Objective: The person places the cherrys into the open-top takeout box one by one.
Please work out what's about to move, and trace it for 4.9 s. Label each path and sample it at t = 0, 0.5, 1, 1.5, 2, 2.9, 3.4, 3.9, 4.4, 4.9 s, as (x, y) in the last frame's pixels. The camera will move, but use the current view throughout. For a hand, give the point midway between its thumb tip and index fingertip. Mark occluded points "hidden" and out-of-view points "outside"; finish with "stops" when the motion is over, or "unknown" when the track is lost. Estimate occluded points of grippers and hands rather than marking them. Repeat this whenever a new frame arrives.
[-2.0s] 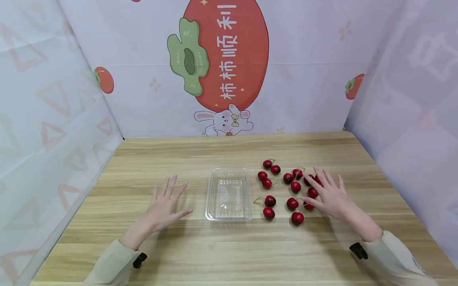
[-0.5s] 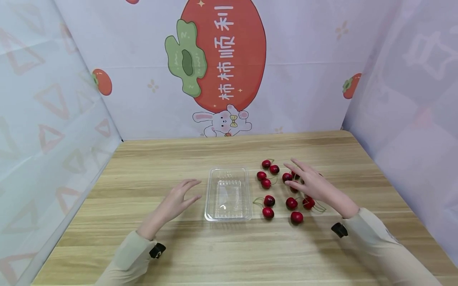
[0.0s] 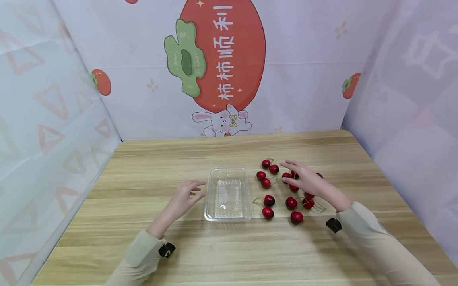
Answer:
pair of red cherries: (263, 180) (263, 180) (263, 180) (263, 180) (263, 180) (262, 176) (258, 170) (250, 170) (241, 174) (235, 177)
right hand: (283, 172) (280, 171) (278, 174) (275, 177) (276, 177) (275, 174) (271, 168) (263, 168) (254, 171) (247, 174)

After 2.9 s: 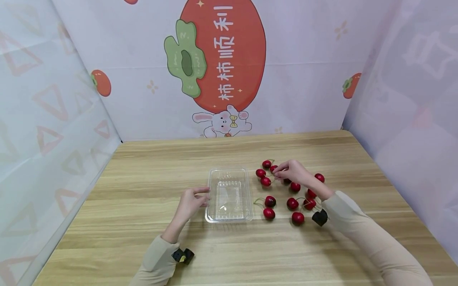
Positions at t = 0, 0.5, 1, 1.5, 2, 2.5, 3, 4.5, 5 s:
pair of red cherries: (263, 177) (259, 171) (251, 171) (242, 175) (236, 178) (234, 180) (235, 181) (232, 188) (232, 188)
right hand: (276, 174) (272, 169) (264, 168) (255, 171) (248, 175) (245, 175) (244, 176) (243, 178) (251, 182)

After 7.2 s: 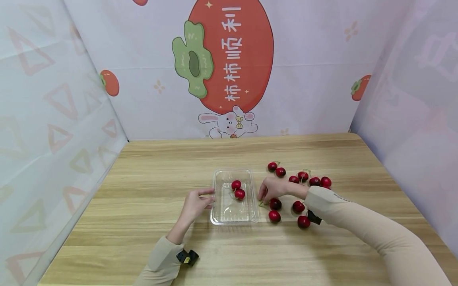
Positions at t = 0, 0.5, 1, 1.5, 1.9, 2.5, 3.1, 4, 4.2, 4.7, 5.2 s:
pair of red cherries: (276, 210) (276, 211) (277, 211) (277, 210) (276, 207) (272, 197) (262, 187) (242, 182) (240, 182) (233, 180) (229, 182)
right hand: (263, 203) (264, 204) (266, 202) (269, 198) (271, 194) (271, 185) (263, 175) (245, 170) (242, 170) (236, 169) (232, 171)

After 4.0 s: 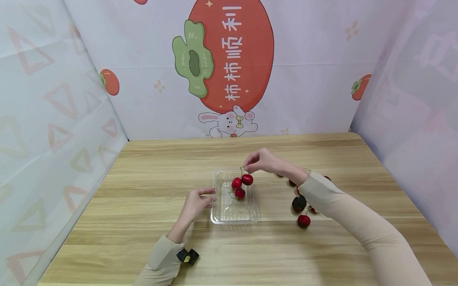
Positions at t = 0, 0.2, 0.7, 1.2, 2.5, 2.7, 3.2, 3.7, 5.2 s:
pair of red cherries: (242, 181) (240, 181) (233, 179) (229, 181) (228, 186) stops
right hand: (245, 169) (242, 169) (236, 168) (232, 170) (230, 178) (231, 178) (232, 178) (234, 173) (265, 159)

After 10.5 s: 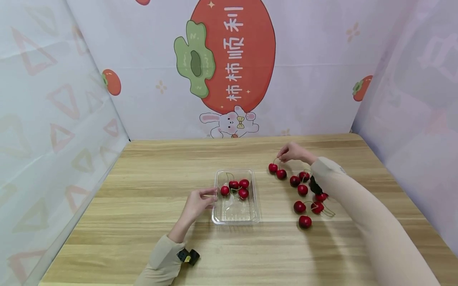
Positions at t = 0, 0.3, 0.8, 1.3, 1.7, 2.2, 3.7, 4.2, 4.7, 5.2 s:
pair of red cherries: (277, 171) (276, 170) (272, 169) (269, 170) (261, 175) (253, 181) (245, 202) stops
right hand: (280, 159) (279, 158) (277, 155) (274, 156) (267, 161) (259, 167) (251, 187) (252, 190) stops

